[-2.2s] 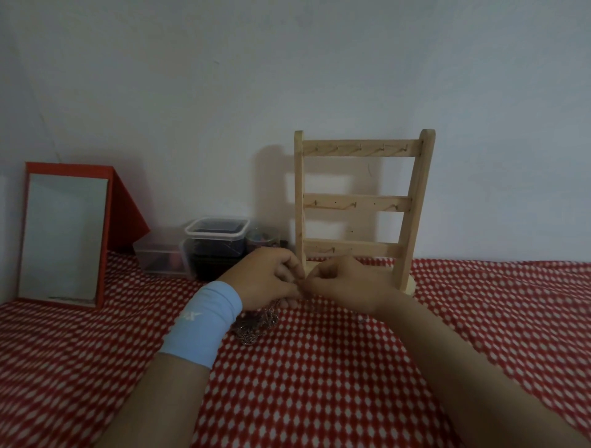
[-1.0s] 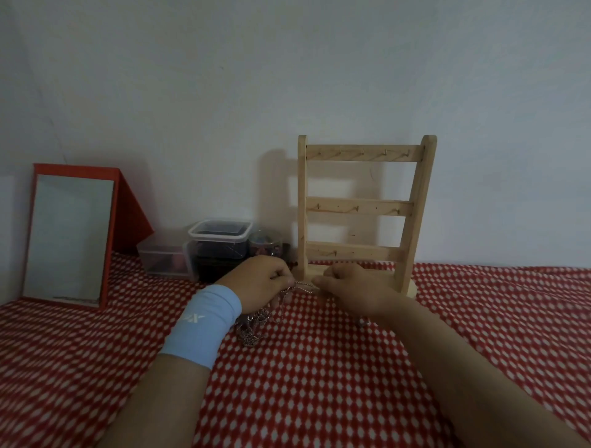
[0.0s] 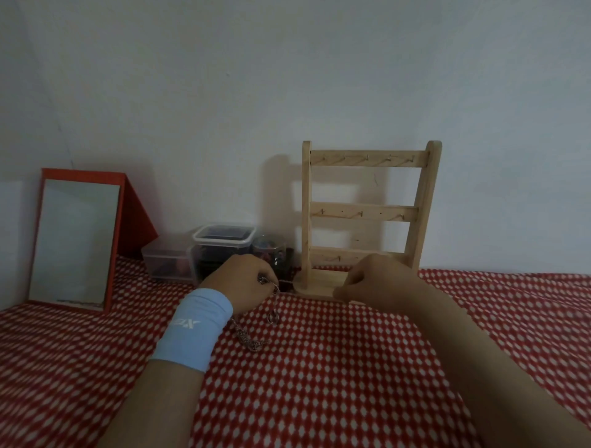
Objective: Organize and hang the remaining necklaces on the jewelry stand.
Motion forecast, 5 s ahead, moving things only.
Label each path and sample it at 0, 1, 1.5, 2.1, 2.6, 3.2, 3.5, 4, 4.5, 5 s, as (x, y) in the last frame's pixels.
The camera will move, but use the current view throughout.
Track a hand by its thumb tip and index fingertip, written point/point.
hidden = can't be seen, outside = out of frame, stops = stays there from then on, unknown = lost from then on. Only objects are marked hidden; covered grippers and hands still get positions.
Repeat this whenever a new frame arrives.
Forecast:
tangled bunch of silver necklaces with leaf pendant: (251, 328) (248, 332) (246, 331) (247, 334) (246, 334) (247, 332) (245, 332) (234, 330) (243, 332) (242, 329)
thin silver chain necklace: (309, 288) hidden hidden hidden hidden (318, 309) (327, 303) (339, 290) (298, 306) (294, 294)
left hand: (274, 281)/(282, 284) (279, 284)/(287, 298) (277, 290)/(287, 298) (289, 311)/(298, 321) (286, 301)/(289, 313) (295, 292)/(301, 299) (292, 296)/(295, 303) (282, 293)/(283, 300) (294, 293)/(299, 304) (288, 278)/(288, 295)
right hand: (332, 293)/(343, 299) (305, 320)/(302, 319) (314, 285)/(309, 302) (316, 279)/(314, 292) (312, 298)/(300, 293) (301, 301)/(309, 301) (324, 263)/(320, 270) (347, 253)/(344, 256) (308, 293)/(297, 278) (299, 295)/(295, 305)

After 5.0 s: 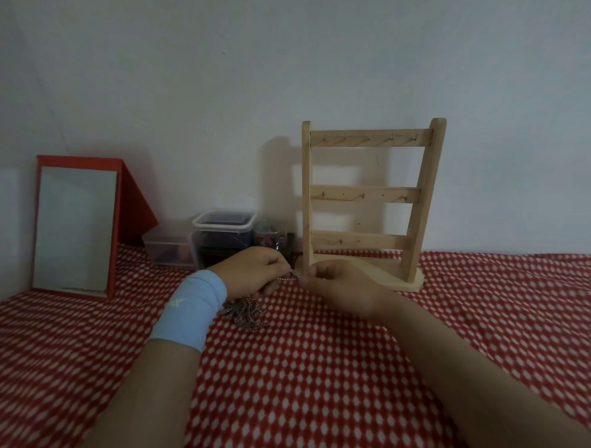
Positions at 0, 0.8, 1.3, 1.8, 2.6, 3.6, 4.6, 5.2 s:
tangled bunch of silver necklaces with leaf pendant: (245, 312) (269, 332) (303, 349) (309, 338) (331, 326) (311, 343) (309, 333) (333, 335)
thin silver chain necklace: (295, 277) (410, 327) (437, 331) (466, 336) hidden hidden hidden hidden
thin silver chain necklace: hidden hidden hidden hidden hidden hidden (292, 248) (245, 265)
left hand: (290, 261)/(290, 278) (306, 324)/(304, 332) (308, 354)/(313, 348) (345, 346)/(345, 347) (342, 324)/(339, 335) (357, 313)/(363, 315) (261, 156)/(271, 169) (243, 228)/(252, 230)
right hand: (301, 279)/(297, 289) (388, 320)/(408, 326) (347, 351)/(332, 347) (348, 341)/(349, 348) (352, 305)/(351, 319) (359, 307)/(354, 320) (368, 328)/(381, 325) (355, 276)/(350, 282)

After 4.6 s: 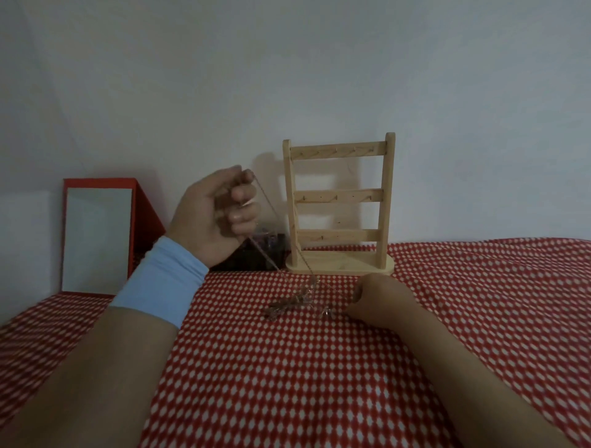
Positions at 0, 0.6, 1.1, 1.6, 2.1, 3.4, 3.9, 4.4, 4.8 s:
tangled bunch of silver necklaces with leaf pendant: (292, 304) (316, 311) (289, 313) (283, 308) (295, 300) (299, 307) (283, 299) (284, 302) (297, 293)
thin silver chain necklace: (272, 236) (241, 255) hidden hidden hidden hidden hidden hidden hidden
left hand: (247, 170)/(254, 180) (238, 226)/(245, 228) (163, 285)/(178, 284) (252, 312)/(257, 310) (227, 301)/(217, 317) (262, 285)/(264, 293) (256, 270)/(259, 280) (246, 265)/(255, 276) (249, 264)/(256, 276)
right hand: (344, 304)/(356, 302) (332, 262)/(328, 268) (290, 276)/(287, 269) (289, 315)/(286, 301) (322, 303)/(318, 283) (278, 287)/(275, 292) (274, 262)/(273, 271) (275, 272)/(270, 271) (276, 254)/(275, 263)

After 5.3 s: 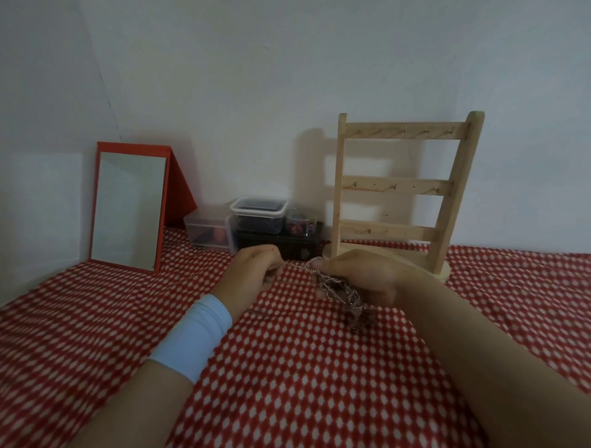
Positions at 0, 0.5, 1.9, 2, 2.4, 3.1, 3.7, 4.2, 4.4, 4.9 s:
tangled bunch of silver necklaces with leaf pendant: (345, 297) (336, 304) (326, 304) (325, 303) (321, 282) (317, 277) (319, 270) stops
left hand: (279, 258)/(280, 275) (274, 272)/(269, 291) (276, 295)/(268, 291) (303, 283)/(302, 265) (338, 266)/(340, 259) (332, 244)/(330, 261) (325, 236)/(328, 245) (332, 248)/(340, 249) (336, 264)/(338, 259) (324, 249)/(330, 250)
right hand: (313, 263)/(312, 286) (338, 236)/(336, 252) (337, 302)/(320, 271) (335, 288)/(324, 278) (343, 251)/(339, 253) (334, 264)/(331, 268) (337, 239)/(343, 261) (346, 243)/(346, 250) (345, 246)/(342, 249) (336, 268)/(331, 258)

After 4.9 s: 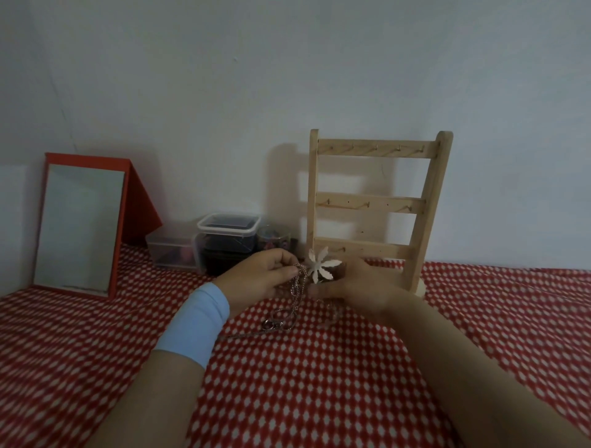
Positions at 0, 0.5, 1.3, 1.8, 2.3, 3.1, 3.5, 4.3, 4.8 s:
tangled bunch of silver necklaces with leaf pendant: (295, 296) (284, 295) (282, 290) (293, 295) (284, 295) (290, 293) (289, 300) (294, 299) (285, 311)
left hand: (296, 271)/(303, 272) (287, 263)/(299, 266) (291, 258)/(291, 245) (305, 274)/(316, 271) (299, 265)/(315, 266) (295, 258)/(310, 264) (279, 252)/(292, 257) (311, 275)/(307, 283) (297, 298)/(309, 290)
right hand: (309, 291)/(304, 280) (316, 274)/(314, 282) (310, 265)/(315, 288) (319, 258)/(316, 268) (322, 253)/(310, 259) (319, 284)/(314, 265) (305, 278)/(295, 299) (331, 234)/(326, 244) (352, 308)/(357, 311)

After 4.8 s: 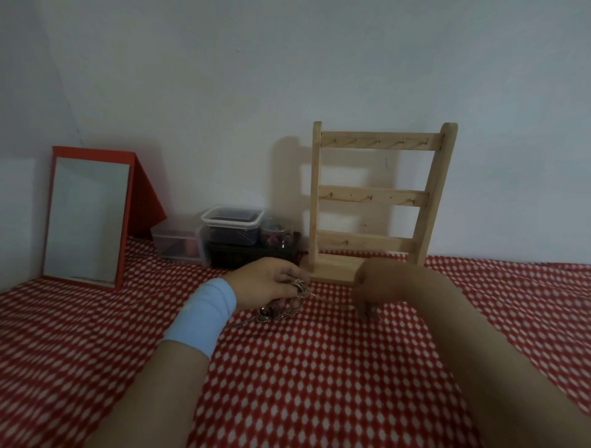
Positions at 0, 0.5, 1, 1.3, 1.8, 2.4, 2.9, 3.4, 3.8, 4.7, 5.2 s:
tangled bunch of silver necklaces with leaf pendant: (288, 302) (292, 300) (295, 298) (294, 298) (305, 294) (311, 300) (312, 297) (309, 293) (314, 289) (312, 280) (302, 286)
left hand: (299, 290)/(312, 282) (304, 283)/(303, 280) (302, 287)/(303, 285) (310, 276)/(303, 276) (296, 278)/(296, 276) (313, 275)/(319, 270) (316, 277)/(326, 273) (312, 267)/(315, 272) (314, 255)/(321, 273) (310, 247)/(309, 265) (302, 248)/(309, 264)
right hand: (354, 301)/(359, 303) (317, 293)/(306, 291) (319, 285)/(311, 274) (309, 272)/(310, 280) (316, 272)/(316, 283) (320, 290)/(317, 292) (325, 280)/(324, 287) (322, 278)/(324, 292) (322, 277)/(322, 290) (321, 261)/(315, 267) (313, 264)/(305, 259)

